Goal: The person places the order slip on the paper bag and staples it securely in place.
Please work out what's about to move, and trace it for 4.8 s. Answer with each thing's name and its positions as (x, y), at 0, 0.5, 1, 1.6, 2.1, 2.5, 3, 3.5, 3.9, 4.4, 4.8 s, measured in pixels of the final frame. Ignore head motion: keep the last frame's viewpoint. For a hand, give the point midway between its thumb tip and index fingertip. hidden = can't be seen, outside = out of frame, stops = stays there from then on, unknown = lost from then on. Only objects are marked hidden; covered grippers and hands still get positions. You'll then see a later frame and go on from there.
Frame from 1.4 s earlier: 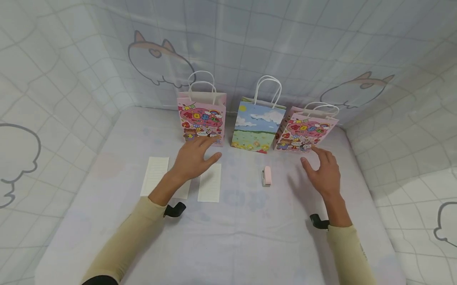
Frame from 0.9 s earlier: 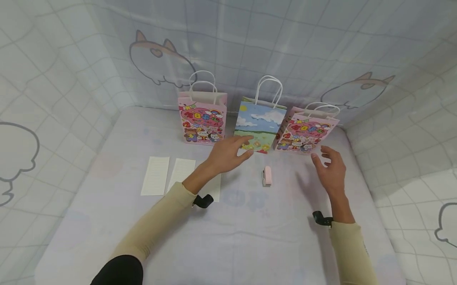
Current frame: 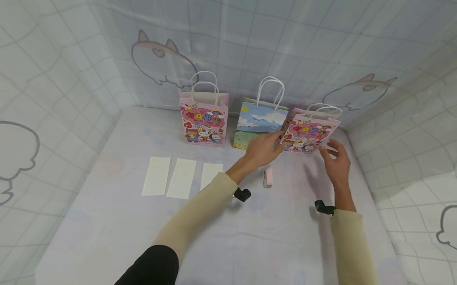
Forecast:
pink cartoon paper bag: (307, 133) (308, 133) (312, 132) (318, 137) (310, 143) (304, 147) (291, 153) (260, 159) (249, 162) (249, 166) (250, 166)
left hand: (280, 139) (287, 133) (289, 133) (292, 136) (282, 140) (275, 143) (259, 149) (226, 155) (215, 161) (218, 167) (218, 167)
right hand: (322, 142) (325, 136) (325, 137) (333, 142) (327, 147) (324, 151) (311, 157) (279, 163) (266, 168) stops

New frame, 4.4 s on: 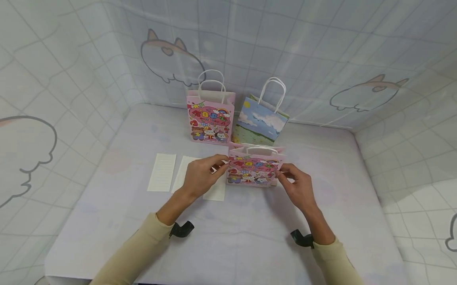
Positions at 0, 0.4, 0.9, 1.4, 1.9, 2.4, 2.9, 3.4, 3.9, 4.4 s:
pink cartoon paper bag: (254, 165) (254, 165) (250, 165) (250, 165) (250, 166) (250, 165) (249, 165) (247, 165) (245, 162) (244, 156)
white order slip: (216, 186) (216, 186) (216, 186) (216, 186) (216, 186) (216, 186) (216, 186) (216, 186) (195, 181) (191, 178)
left hand: (223, 165) (223, 165) (218, 164) (216, 165) (209, 161) (202, 163) (201, 165) (198, 166) (197, 165) (196, 170)
right hand: (271, 171) (270, 171) (266, 172) (266, 172) (268, 166) (269, 166) (268, 166) (264, 167) (262, 163) (261, 156)

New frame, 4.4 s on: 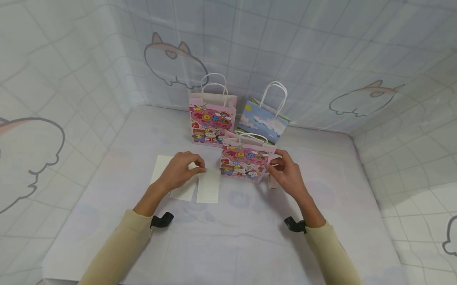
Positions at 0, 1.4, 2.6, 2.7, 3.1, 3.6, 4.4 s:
white order slip: (208, 184) (247, 160) (250, 155) stops
left hand: (198, 171) (237, 152) (234, 135) (233, 134) (236, 136) (236, 137) (235, 141)

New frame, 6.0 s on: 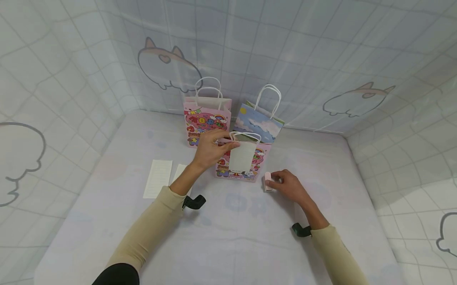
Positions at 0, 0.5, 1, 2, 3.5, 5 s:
small pink stapler: (269, 181) (268, 180) (267, 179) (285, 148) (282, 131) (260, 130)
right hand: (263, 181) (261, 181) (260, 180) (277, 147) (274, 131) (252, 129)

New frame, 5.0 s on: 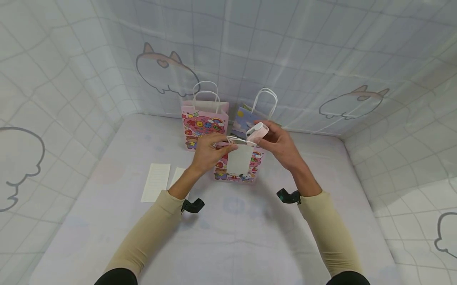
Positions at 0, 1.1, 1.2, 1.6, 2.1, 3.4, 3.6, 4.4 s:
small pink stapler: (257, 132) (249, 139) (248, 140) stops
right hand: (249, 132) (240, 138) (239, 139) (237, 139) (235, 141) stops

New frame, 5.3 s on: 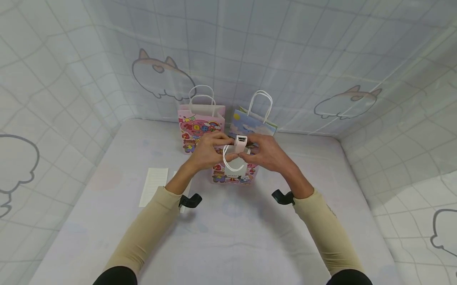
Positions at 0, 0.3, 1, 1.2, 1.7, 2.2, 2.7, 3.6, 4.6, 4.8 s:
pink cartoon paper bag: (235, 164) (235, 163) (234, 163) (234, 164) (235, 163) (235, 164) (235, 164) (235, 164) (220, 161) (207, 156)
white order slip: (236, 164) (236, 164) (236, 164) (236, 164) (236, 164) (236, 164) (236, 164) (237, 164) (222, 158) (208, 153)
small pink stapler: (241, 143) (241, 144) (240, 143) (240, 143) (241, 142) (241, 144) (241, 144) (247, 139) (271, 144) (275, 150)
left hand: (230, 150) (230, 151) (230, 149) (230, 149) (230, 150) (222, 148) (222, 148) (220, 148) (203, 144) (186, 139)
right hand: (233, 151) (233, 151) (233, 151) (234, 151) (234, 150) (235, 152) (234, 152) (238, 144) (263, 143) (268, 149)

